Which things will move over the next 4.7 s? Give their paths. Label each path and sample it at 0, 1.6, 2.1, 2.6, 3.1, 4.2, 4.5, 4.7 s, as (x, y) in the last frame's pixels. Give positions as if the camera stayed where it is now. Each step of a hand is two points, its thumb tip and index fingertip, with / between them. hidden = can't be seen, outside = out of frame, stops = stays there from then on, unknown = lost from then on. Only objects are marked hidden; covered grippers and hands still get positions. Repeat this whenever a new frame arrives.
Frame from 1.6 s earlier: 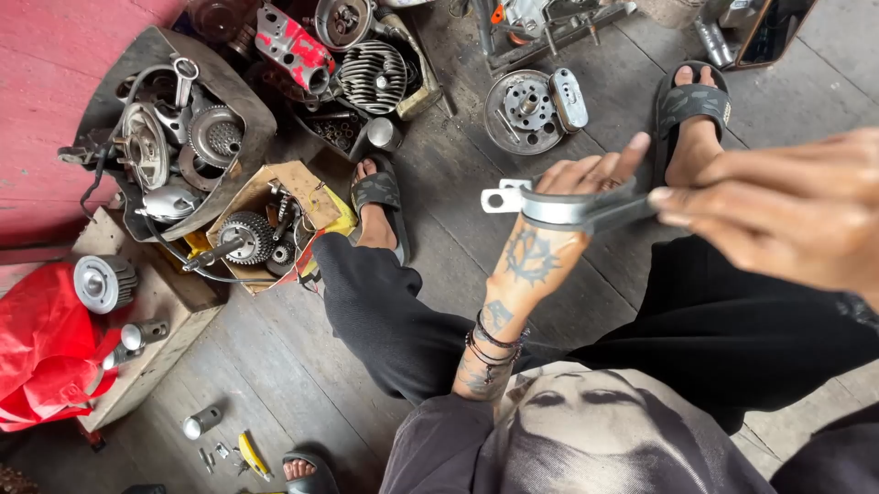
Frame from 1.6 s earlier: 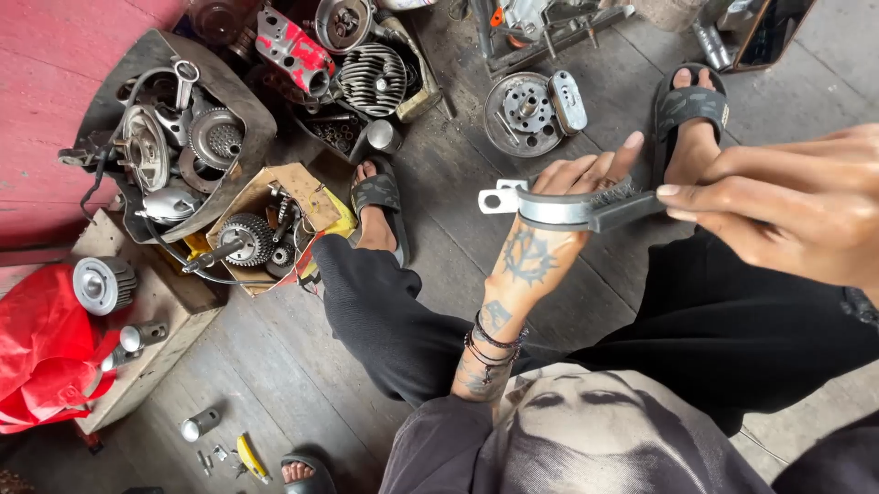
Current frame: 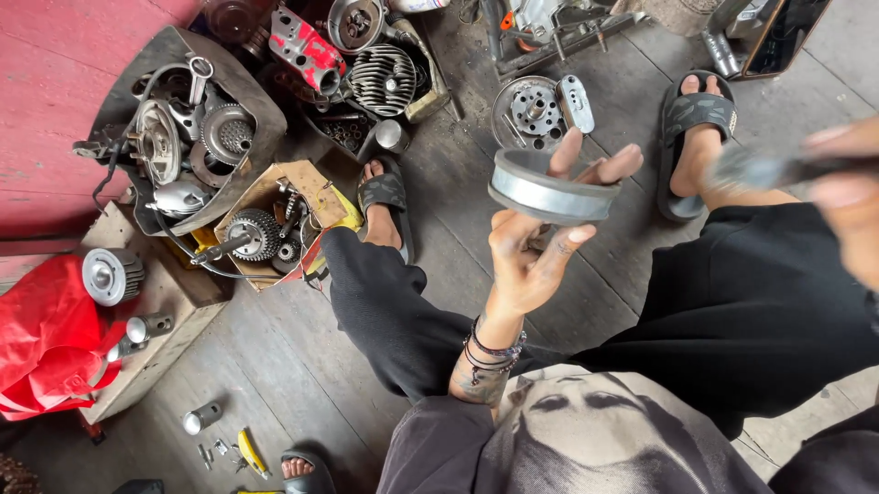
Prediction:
rubber-lined metal ring clamp: (554, 189) (596, 245) (581, 204) (573, 194) (575, 200) (562, 202) (565, 196) (566, 195)
black-handled wire brush: (824, 167) (724, 184) (789, 100) (697, 166) (700, 159) (679, 185) (705, 152) (700, 156)
left hand: (589, 227)/(602, 189) (538, 194)/(573, 185) (543, 184)/(624, 156) (616, 209)/(561, 147) (616, 213)/(572, 154) (602, 210)/(563, 151) stops
right hand: (825, 182)/(800, 189) (677, 230)/(646, 201) (771, 112)/(749, 77) (662, 158)/(675, 166) (652, 165)/(666, 184) (643, 172)/(662, 186) (652, 162)/(670, 178) (654, 162)/(666, 170)

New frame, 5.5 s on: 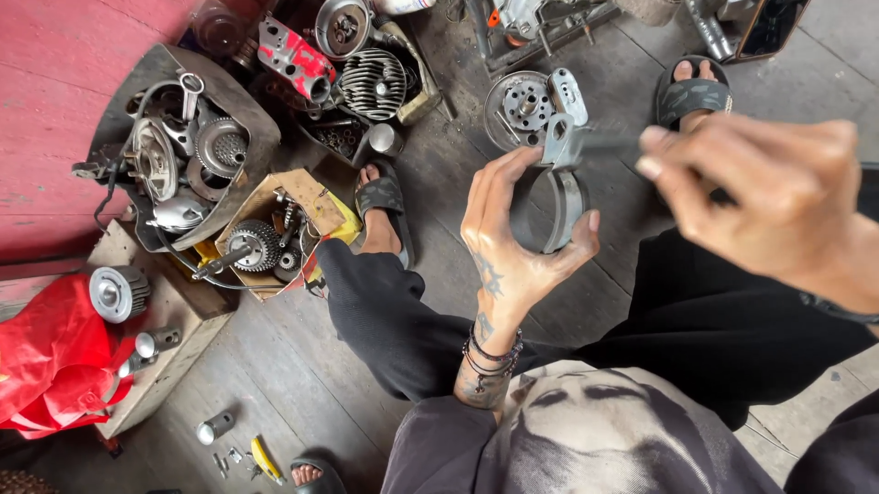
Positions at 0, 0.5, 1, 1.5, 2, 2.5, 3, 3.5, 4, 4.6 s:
black-handled wire brush: (687, 148) (685, 158) (694, 170) (667, 171) (680, 152) (701, 128) (695, 152) (675, 177) (684, 178) (674, 181)
left hand: (590, 210)/(541, 155) (587, 215)/(542, 155) (590, 222)/(549, 158) (590, 217)/(547, 157) (587, 215)/(542, 154) (590, 218)/(547, 156) (590, 215)/(542, 153) (609, 211)/(534, 144) (594, 193)/(523, 133) (579, 195)/(507, 136)
right hand: (645, 149)/(658, 157) (639, 164)/(653, 169) (660, 160)/(671, 162) (620, 164)/(649, 179) (645, 166)/(652, 166) (664, 126)/(689, 146) (670, 143)/(687, 139) (648, 180)/(651, 168) (650, 180)/(652, 161) (632, 187)/(632, 171)

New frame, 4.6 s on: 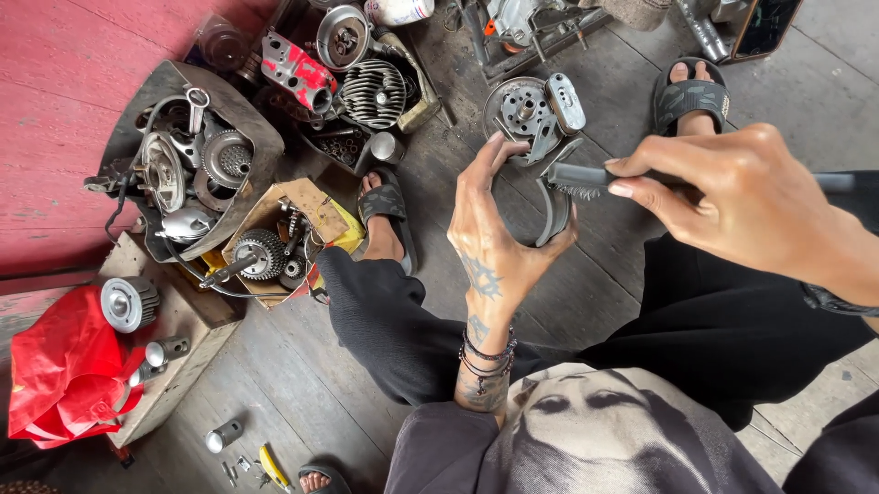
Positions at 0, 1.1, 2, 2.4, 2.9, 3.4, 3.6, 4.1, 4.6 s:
rubber-lined metal ring clamp: (537, 199) (538, 201) (539, 219) (546, 211) (557, 211) (524, 231) (491, 190) (490, 107) (455, 114)
black-handled wire brush: (662, 181) (719, 76) (662, 173) (664, 167) (710, 87) (764, 89) (726, 95) (634, 19) (579, 85)
left hand: (569, 197)/(495, 141) (570, 231)/(524, 159) (534, 231)/(551, 167) (574, 241)/(556, 173) (558, 250)/(569, 173) (472, 200)/(573, 150) (437, 164)/(522, 119) (489, 146)/(508, 46) (438, 87)/(471, 73)
right hand: (621, 188)/(621, 173) (694, 84)/(707, 80) (623, 162)/(632, 176) (621, 156)/(639, 167) (684, 80)/(699, 71) (765, 30)/(736, 45) (768, 63)/(716, 65) (660, 51)/(647, 16) (597, 98)/(576, 83)

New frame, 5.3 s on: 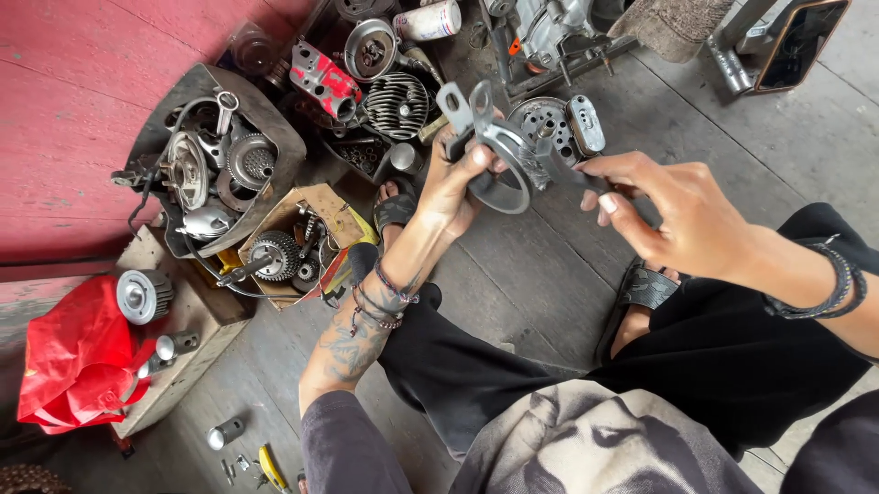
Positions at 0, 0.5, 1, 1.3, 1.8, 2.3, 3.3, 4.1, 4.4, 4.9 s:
rubber-lined metal ring clamp: (494, 165) (565, 178) (621, 240) (619, 195) (531, 118) (530, 128) (523, 111) (582, 171) (582, 181) (585, 186)
black-handled wire brush: (591, 182) (664, 166) (678, 216) (645, 251) (666, 125) (615, 206) (583, 203) (720, 156) (708, 177) (716, 170)
left hand: (490, 152)/(503, 117) (573, 204)/(561, 159) (603, 223)/(626, 196) (610, 250)/(622, 150) (558, 165)/(508, 63) (560, 184)/(512, 74) (517, 106)/(512, 84) (585, 223)/(590, 116) (581, 233)/(590, 125) (582, 246)/(598, 134)
right hand: (605, 200)/(590, 174) (598, 213)/(604, 157) (639, 219)/(618, 200) (610, 219)/(612, 212) (673, 139)/(632, 159) (624, 204)/(604, 240) (593, 215)/(585, 244) (640, 195)/(713, 157) (639, 207)/(708, 169) (655, 212)/(707, 168)

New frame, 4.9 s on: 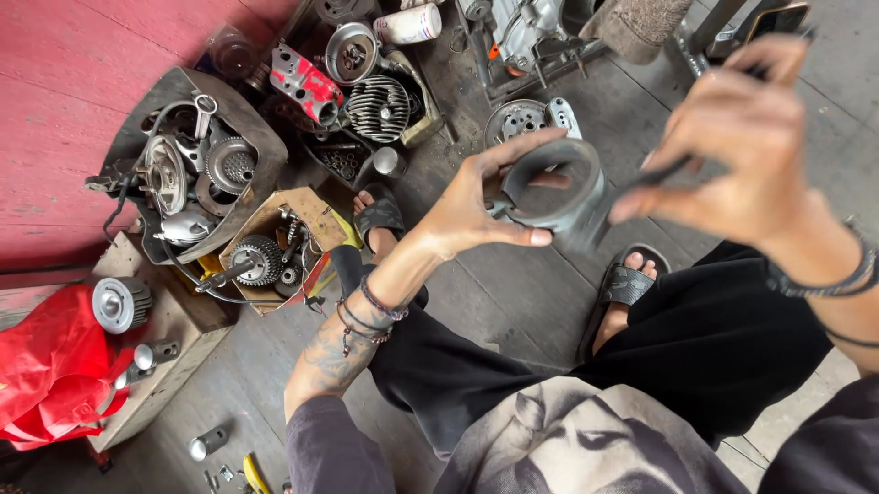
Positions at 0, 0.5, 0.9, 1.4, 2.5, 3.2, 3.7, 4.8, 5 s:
rubber-lined metal ring clamp: (551, 185) (557, 204) (553, 217) (559, 237) (547, 211) (541, 189) (533, 189) (528, 179) (529, 179)
black-handled wire brush: (673, 167) (664, 167) (668, 134) (676, 160) (668, 182) (640, 191) (646, 181) (646, 170) (648, 171)
left hand: (549, 243)/(562, 134) (546, 258)/(574, 147) (536, 272)/(577, 156) (530, 301)/(585, 167) (543, 266)/(562, 156) (555, 196)/(554, 137) (548, 195)/(546, 140) (547, 188)/(535, 129) (546, 186)/(534, 125)
right hand: (617, 209)/(665, 165) (630, 215)/(656, 168) (648, 172)/(665, 138) (658, 201)/(672, 160) (620, 232)/(663, 176) (592, 229)/(639, 180) (597, 222)/(648, 169) (572, 214)/(644, 173) (578, 223)/(638, 171)

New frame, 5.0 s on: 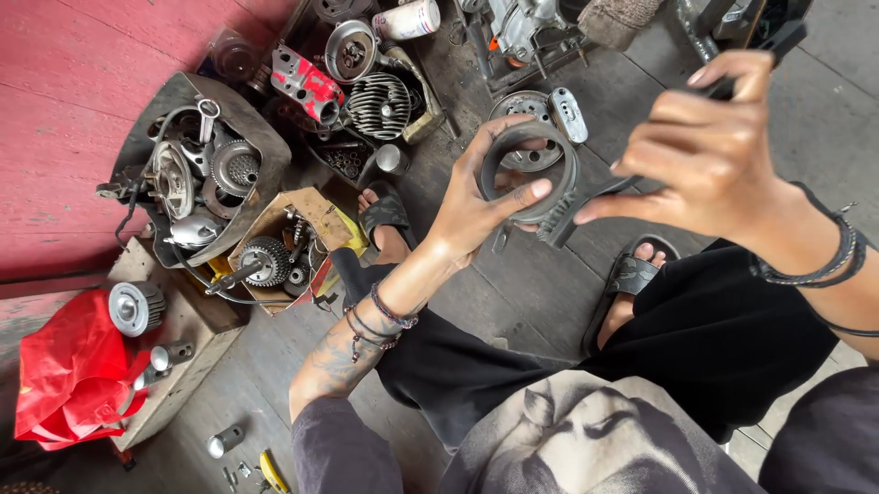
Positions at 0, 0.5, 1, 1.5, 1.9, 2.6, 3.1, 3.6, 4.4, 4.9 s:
rubber-lined metal ring clamp: (529, 174) (522, 161) (521, 153) (525, 149) (536, 165) (563, 182) (510, 135) (493, 118) (487, 138) (483, 134)
black-handled wire brush: (651, 162) (678, 138) (642, 164) (646, 163) (652, 138) (660, 119) (609, 118) (550, 204) (539, 221) (532, 220)
left hand: (545, 180)/(533, 118) (543, 171)/(521, 109) (536, 158)/(510, 103) (507, 139)/(512, 101) (500, 145)/(523, 104) (575, 236)/(584, 230) (492, 147)/(542, 90) (492, 138)/(531, 72) (442, 123)/(530, 114) (428, 130)/(521, 115)
right hand: (580, 217)/(641, 163) (576, 185)/(665, 152) (534, 205)/(618, 192) (576, 212)/(636, 169) (663, 156)/(636, 174) (598, 163)/(583, 128) (619, 137)/(595, 144) (557, 231)/(557, 232) (548, 243)/(553, 245) (541, 240)/(536, 243)

